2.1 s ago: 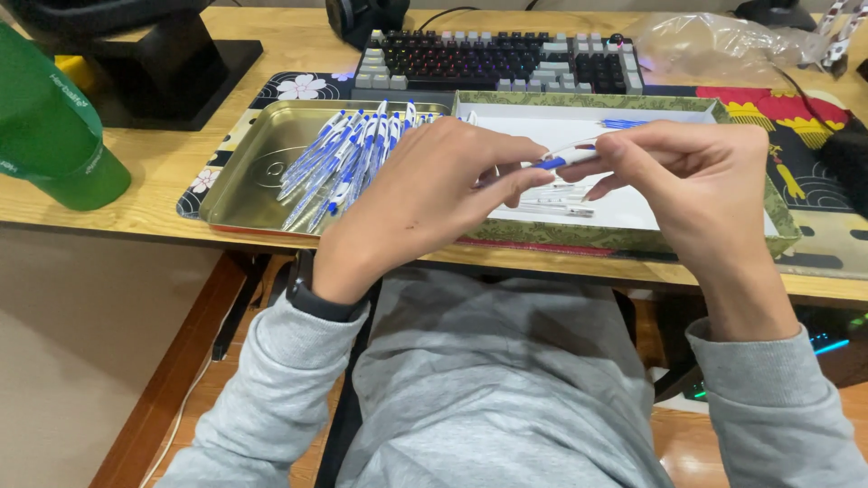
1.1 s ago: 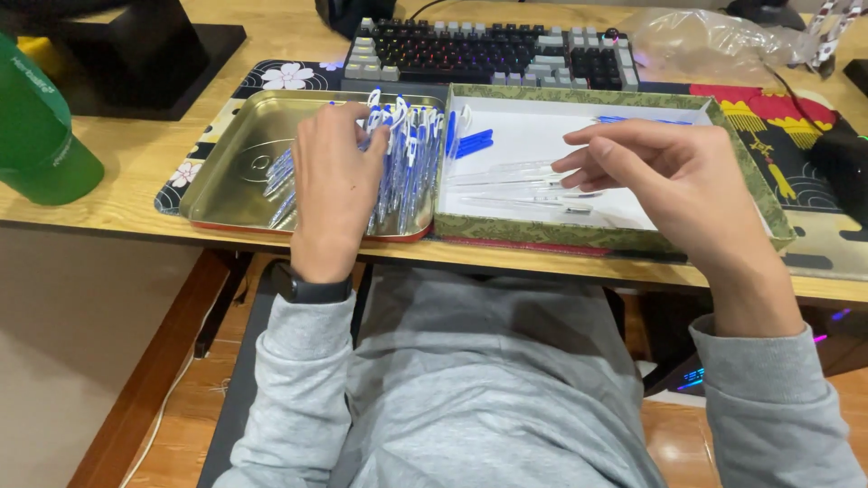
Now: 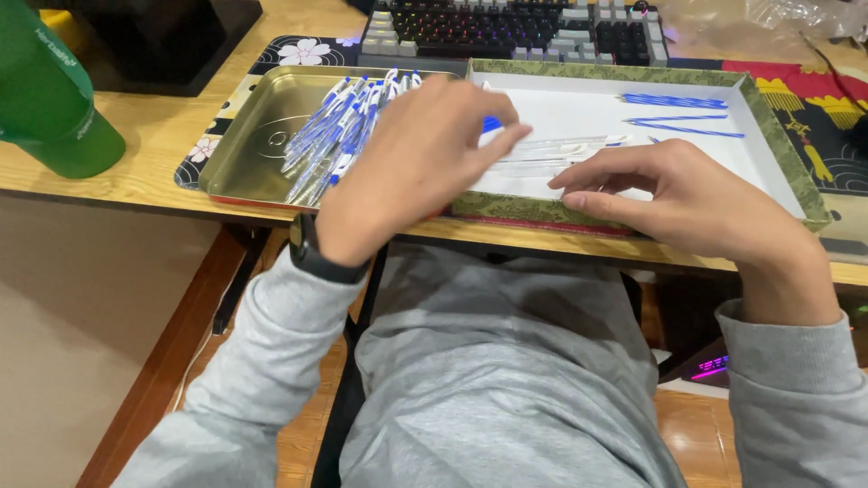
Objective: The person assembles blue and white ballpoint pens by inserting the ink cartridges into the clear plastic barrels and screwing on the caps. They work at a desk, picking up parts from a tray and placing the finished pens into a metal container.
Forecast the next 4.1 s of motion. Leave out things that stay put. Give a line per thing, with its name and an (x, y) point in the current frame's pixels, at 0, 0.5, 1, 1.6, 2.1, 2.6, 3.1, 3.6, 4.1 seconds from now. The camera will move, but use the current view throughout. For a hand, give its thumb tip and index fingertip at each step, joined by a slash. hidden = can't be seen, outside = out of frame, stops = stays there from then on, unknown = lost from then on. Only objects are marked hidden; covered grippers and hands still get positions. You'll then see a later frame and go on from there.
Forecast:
clear pen barrel with white clip: hidden hidden (562, 178) (573, 180) (561, 174) (570, 215) (566, 212) (595, 194) (582, 188)
left hand: (522, 126)/(506, 136) (565, 219)/(556, 213) (546, 202)/(521, 205) (549, 189)/(483, 200) (544, 185)/(496, 201) (553, 220)/(497, 226) (545, 225)/(536, 213) (568, 214)/(539, 227) (565, 212)/(534, 224)
right hand: (571, 202)/(556, 199) (571, 209)/(564, 213) (601, 176)/(589, 180) (667, 131)/(650, 149) (706, 196)/(737, 238) (716, 180)/(705, 226) (747, 156)/(720, 206) (797, 164)/(768, 203) (753, 211)/(732, 226)

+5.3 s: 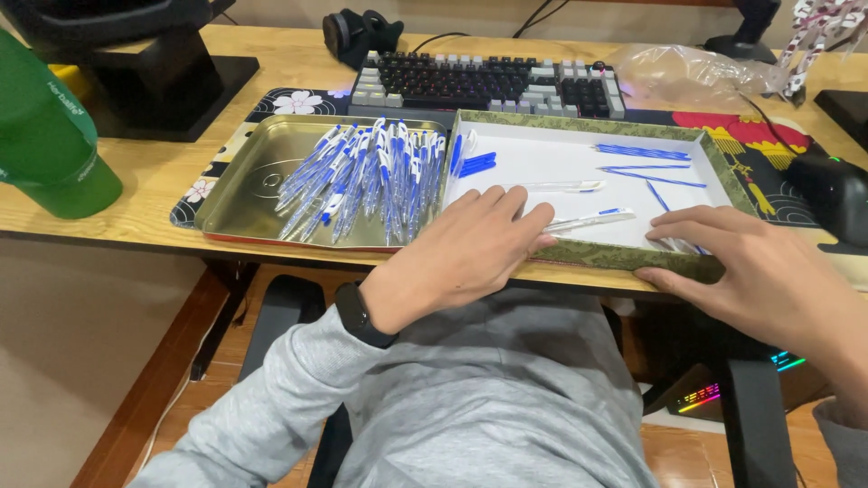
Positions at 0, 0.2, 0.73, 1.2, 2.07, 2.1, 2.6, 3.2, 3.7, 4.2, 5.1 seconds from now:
clear pen barrel with white clip: hidden hidden hidden hidden hidden hidden (562, 203) (570, 225) (570, 226) (574, 227) (585, 177)
left hand: (547, 242)/(529, 234) (552, 242)/(536, 232) (561, 246)/(533, 221) (553, 228)/(521, 229) (557, 144)/(509, 173) (557, 147)/(507, 176) (554, 202)/(512, 219) (548, 227)/(533, 235) (531, 228)/(525, 236) (530, 226)/(525, 230) (524, 191)/(523, 191)
right hand: (649, 278)/(654, 239) (646, 274)/(655, 241) (651, 275)/(670, 264) (655, 270)/(670, 268) (687, 216)/(687, 215) (686, 219)/(686, 217) (679, 244)/(684, 258) (619, 166)/(621, 167) (622, 172)/(626, 179) (644, 172)/(624, 174) (643, 159)/(626, 157)

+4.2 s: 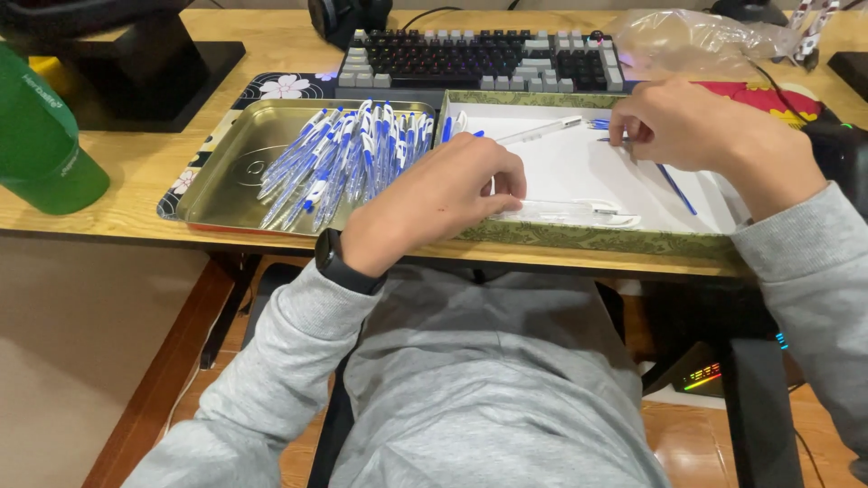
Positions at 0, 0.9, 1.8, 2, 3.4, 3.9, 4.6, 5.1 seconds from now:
clear pen barrel with white clip: (563, 206) (573, 153) (566, 147) (571, 154) (580, 136) (587, 138) (583, 105) (560, 67)
small metal spring: hidden (616, 148) (610, 141) hidden hidden hidden (638, 90) (682, 54)
left hand: (518, 207)/(513, 211) (510, 170)/(510, 170) (504, 163)/(505, 164) (510, 167)/(506, 160) (522, 151)/(516, 144) (526, 150)/(521, 142) (523, 114)/(518, 107) (508, 91)/(498, 86)
right hand: (641, 146)/(620, 149) (636, 132)/(618, 131) (660, 122)/(657, 129) (638, 139)/(634, 141) (663, 110)/(661, 117) (650, 107)/(643, 102) (654, 70)/(649, 62) (664, 67)/(660, 58)

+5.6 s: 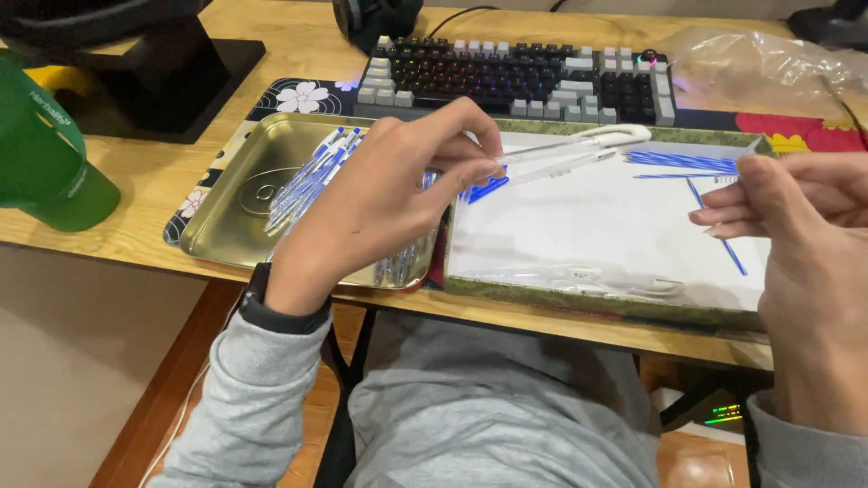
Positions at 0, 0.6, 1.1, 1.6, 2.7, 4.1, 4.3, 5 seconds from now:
clear pen barrel with white clip: (570, 145) (597, 197) (604, 200) (590, 188) (603, 151) (604, 189) (599, 197) (599, 201)
small metal spring: (755, 142) (745, 168) (745, 172) (705, 155) hidden (702, 195) (682, 201) (689, 206)
left hand: (499, 170)/(487, 164) (518, 208)/(506, 201) (532, 215)/(520, 210) (514, 201)/(509, 202) (528, 161)/(528, 153) (531, 198)/(525, 189) (527, 201)/(521, 193) (513, 201)/(512, 202)
right hand: (749, 139)/(727, 163) (768, 167)/(752, 160) (766, 163)/(735, 176) (719, 144)/(710, 151) (719, 145)/(716, 141) (684, 193)/(668, 171) (683, 196)/(659, 183) (698, 201)/(657, 185)

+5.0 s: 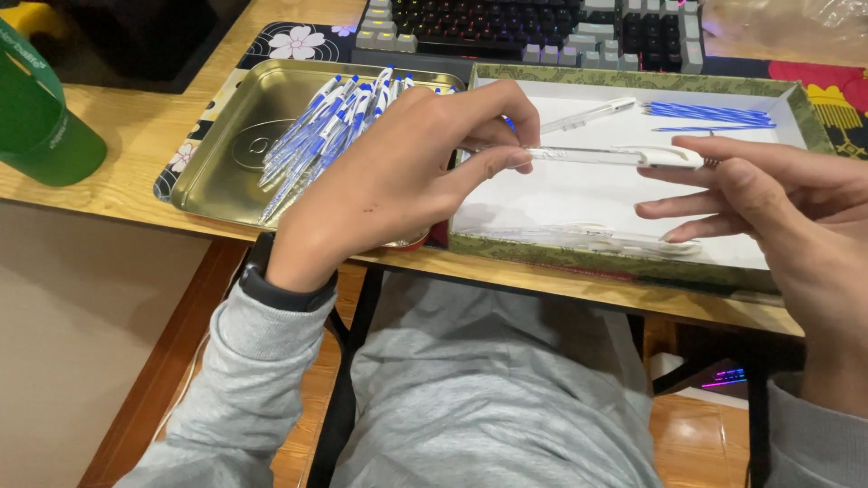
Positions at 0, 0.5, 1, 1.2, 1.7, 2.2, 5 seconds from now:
clear pen barrel with white clip: (612, 156) (608, 165) (614, 149) (608, 138) (617, 149) (641, 146) (616, 95)
blue ink cartridge: (741, 190) (741, 190) (741, 190) (741, 190) (738, 183) (734, 194) (778, 113)
left hand: (518, 153)/(516, 154) (530, 157)/(522, 151) (530, 160)/(539, 157) (527, 154)/(525, 157) (542, 161)/(543, 164) (560, 160)/(560, 159) (525, 127)/(535, 117)
right hand: (720, 156)/(675, 140) (705, 169)/(649, 151) (675, 191)/(649, 142) (742, 163)/(742, 133) (740, 202)/(733, 184) (745, 224)/(751, 219) (832, 129)/(755, 107)

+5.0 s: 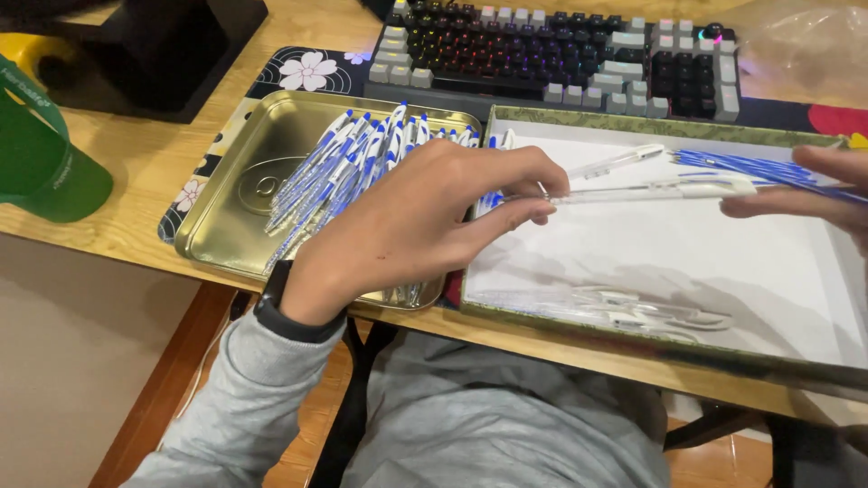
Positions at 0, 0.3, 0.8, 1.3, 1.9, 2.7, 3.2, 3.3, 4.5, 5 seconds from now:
clear pen barrel with white clip: (648, 191) (645, 219) (635, 238) (616, 230) (604, 216) (645, 208) (656, 223) (656, 226) (628, 234) (629, 209)
blue ink cartridge: (821, 190) (784, 237) (843, 356) (815, 243) (824, 214) outside outside outside (861, 328) (855, 286)
left hand: (546, 215)/(558, 202) (545, 235)/(560, 224) (527, 258)/(540, 250) (516, 253)/(523, 242) (521, 240)/(532, 225) (557, 215)/(568, 205) (563, 221)/(575, 215) (561, 222)/(570, 217) (526, 240)/(533, 231) (525, 218)/(527, 211)
right hand: outside/(790, 162) (834, 185)/(762, 214) outside/(736, 214) (806, 155)/(756, 175) (764, 149)/(715, 167) (839, 157)/(749, 183) outside/(801, 205) outside/(804, 206) outside/(769, 205) outside/(809, 191)

